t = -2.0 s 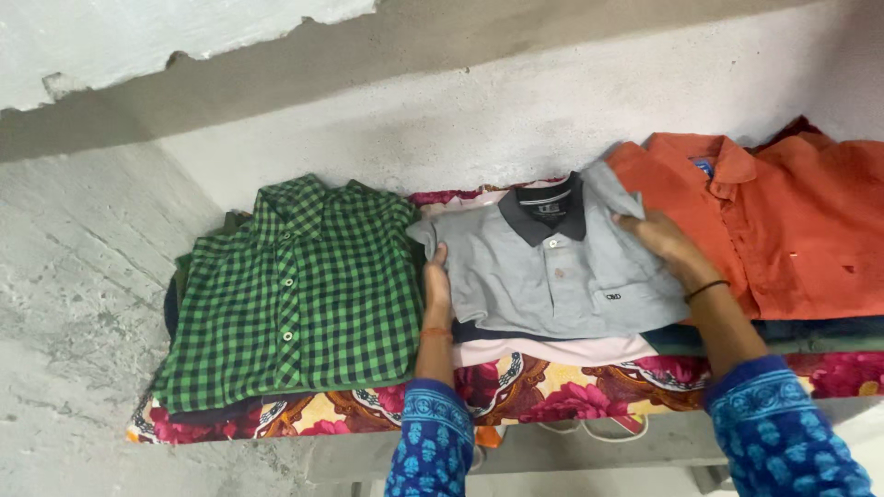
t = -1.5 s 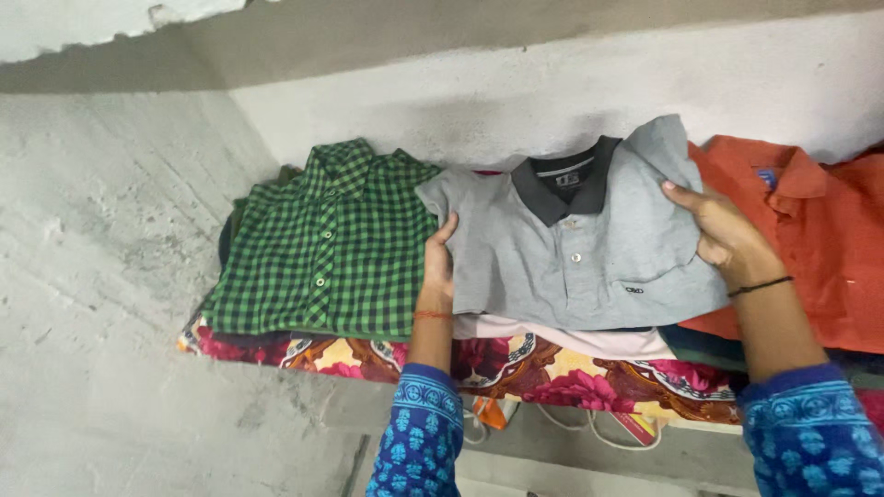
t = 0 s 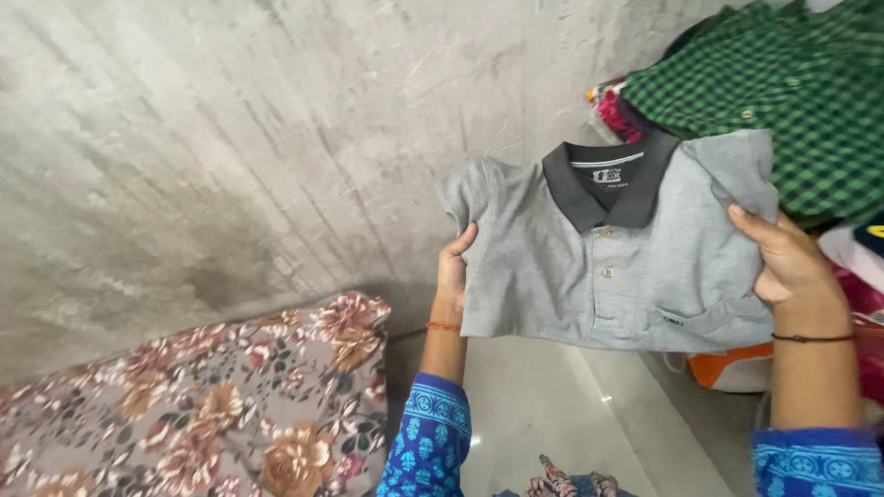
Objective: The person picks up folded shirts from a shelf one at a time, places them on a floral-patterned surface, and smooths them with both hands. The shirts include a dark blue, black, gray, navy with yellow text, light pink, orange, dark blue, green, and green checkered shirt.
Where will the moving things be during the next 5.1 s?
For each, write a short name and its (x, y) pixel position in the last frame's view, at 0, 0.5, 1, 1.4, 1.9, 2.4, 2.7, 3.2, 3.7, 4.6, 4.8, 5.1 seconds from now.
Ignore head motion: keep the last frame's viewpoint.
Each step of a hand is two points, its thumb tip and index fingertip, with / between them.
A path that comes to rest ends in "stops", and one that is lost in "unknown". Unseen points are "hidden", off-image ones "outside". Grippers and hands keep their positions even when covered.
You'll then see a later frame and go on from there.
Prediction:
gray polo shirt with dark collar: (610, 255) (480, 310) (341, 408) outside outside outside outside outside outside hidden hidden hidden
left hand: (472, 226)/(499, 222) (334, 338)/(355, 320) outside outside outside outside outside outside (334, 448)/(299, 430) (761, 291)/(763, 252) (862, 302)/(873, 261) (860, 286)/(874, 255)

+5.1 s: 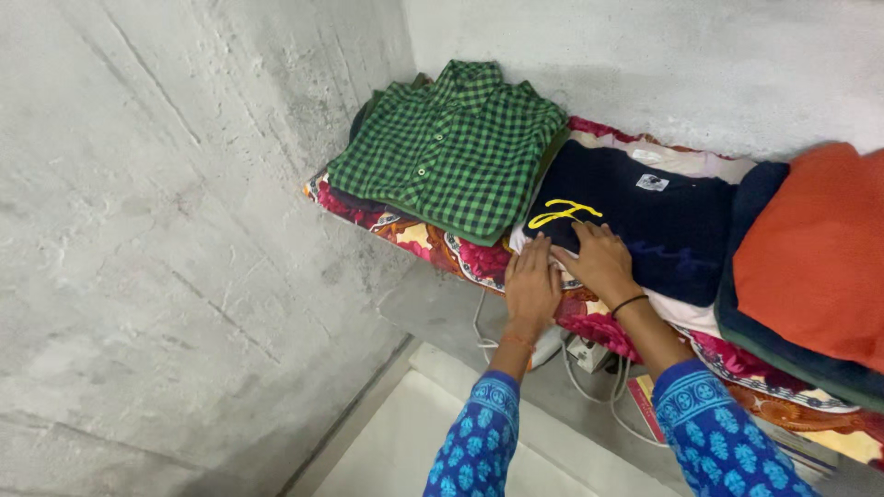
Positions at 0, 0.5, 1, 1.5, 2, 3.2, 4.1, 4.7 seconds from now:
navy T-shirt with yellow lettering: (633, 221) (660, 222) (631, 211) (623, 212) (586, 245) (555, 382) outside outside
left hand: (556, 264)/(549, 237) (563, 225)/(560, 211) (562, 204)/(574, 207) (552, 175)/(582, 178) (476, 244)/(512, 238) (434, 369)/(472, 349) unknown
right hand: (554, 250)/(577, 224) (634, 196)/(618, 208) (575, 234)/(574, 226) (588, 265)/(572, 257) (697, 247)/(672, 226) (662, 337)/(622, 321) (401, 379)/(362, 388) outside

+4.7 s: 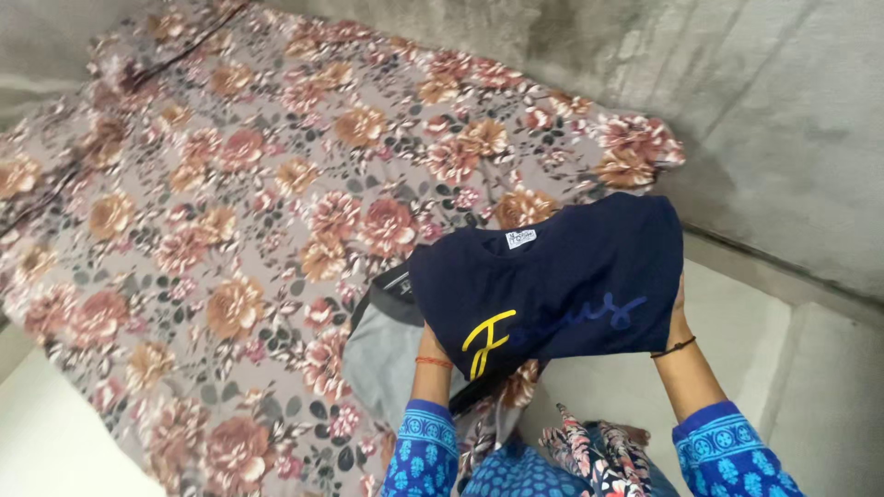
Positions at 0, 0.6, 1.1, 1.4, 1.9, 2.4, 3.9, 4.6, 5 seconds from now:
navy T-shirt with yellow lettering: (550, 287) (389, 324) (391, 341) (389, 338) (394, 319) (394, 319) hidden hidden hidden
right hand: (671, 240)/(628, 227) (473, 261)/(451, 268) (455, 334)/(460, 313) (474, 331)/(487, 300) (465, 350)/(462, 314) (527, 296)/(526, 266) outside outside outside

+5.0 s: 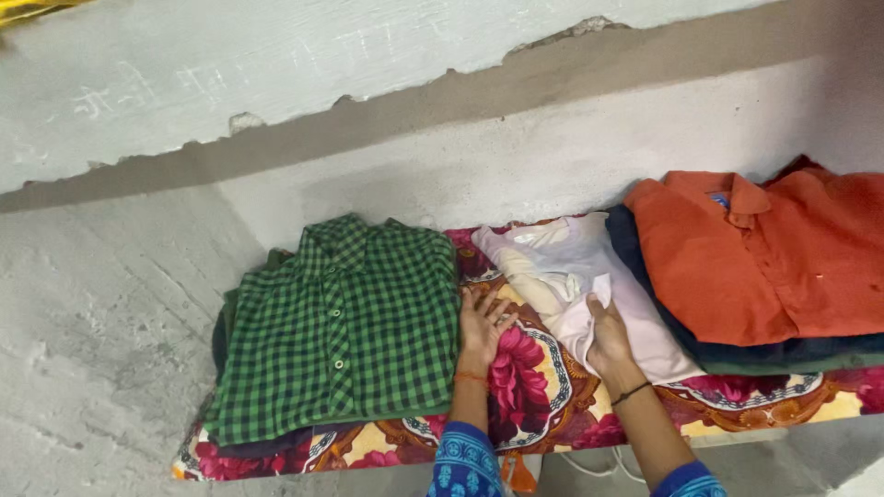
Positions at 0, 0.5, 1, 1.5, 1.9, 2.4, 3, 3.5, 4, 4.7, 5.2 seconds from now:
light pink tie-dye T-shirt: (587, 297) (573, 303) (569, 315) (555, 314) (543, 361) (530, 359) (549, 356) (554, 355) (567, 357) outside outside
left hand: (466, 288)/(479, 285) (468, 289)/(494, 284) (485, 300)/(500, 299) (461, 295)/(482, 286) (432, 349)/(451, 346) (420, 310)/(451, 307) (483, 314)/(483, 320) (461, 314)/(476, 311) (446, 336)/(464, 322) outside outside
right hand: (591, 293)/(586, 279) (516, 346)/(508, 322) (619, 406)/(602, 371) (623, 377)/(613, 369) (593, 417)/(583, 398) (590, 309)/(599, 301) (579, 324)/(592, 301) (603, 303)/(587, 308) (629, 310)/(605, 270) (517, 402)/(477, 362) outside

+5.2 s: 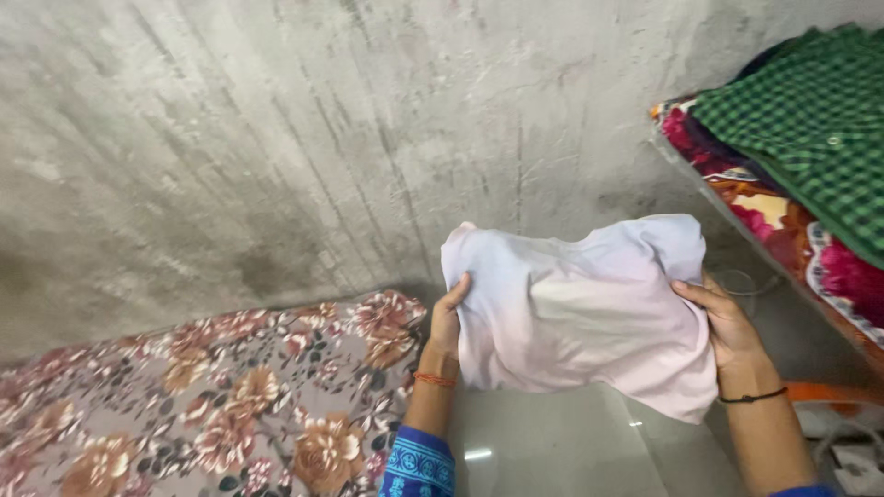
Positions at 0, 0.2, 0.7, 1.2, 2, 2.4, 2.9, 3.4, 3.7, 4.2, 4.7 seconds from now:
light pink tie-dye T-shirt: (580, 311) (530, 331) (446, 400) outside outside outside outside outside outside stops
left hand: (468, 271)/(488, 256) (420, 310)/(437, 290) (339, 410)/(346, 391) outside outside outside outside outside outside outside outside
right hand: (675, 283)/(658, 253) (610, 297)/(597, 262) (495, 351)/(478, 328) (304, 463)/(288, 444) outside outside outside outside outside outside outside

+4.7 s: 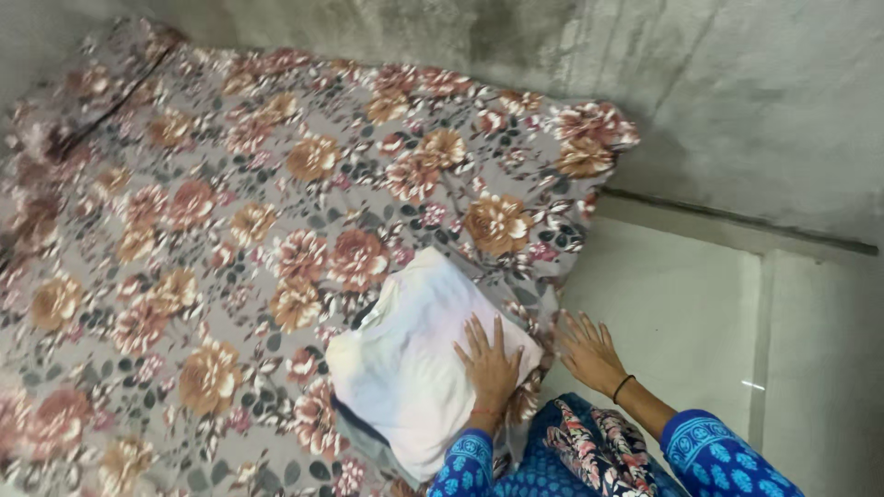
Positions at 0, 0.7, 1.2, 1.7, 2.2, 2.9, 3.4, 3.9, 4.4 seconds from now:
left hand: (522, 349)/(495, 316) outside outside unknown
right hand: (563, 356)/(552, 323) outside outside unknown

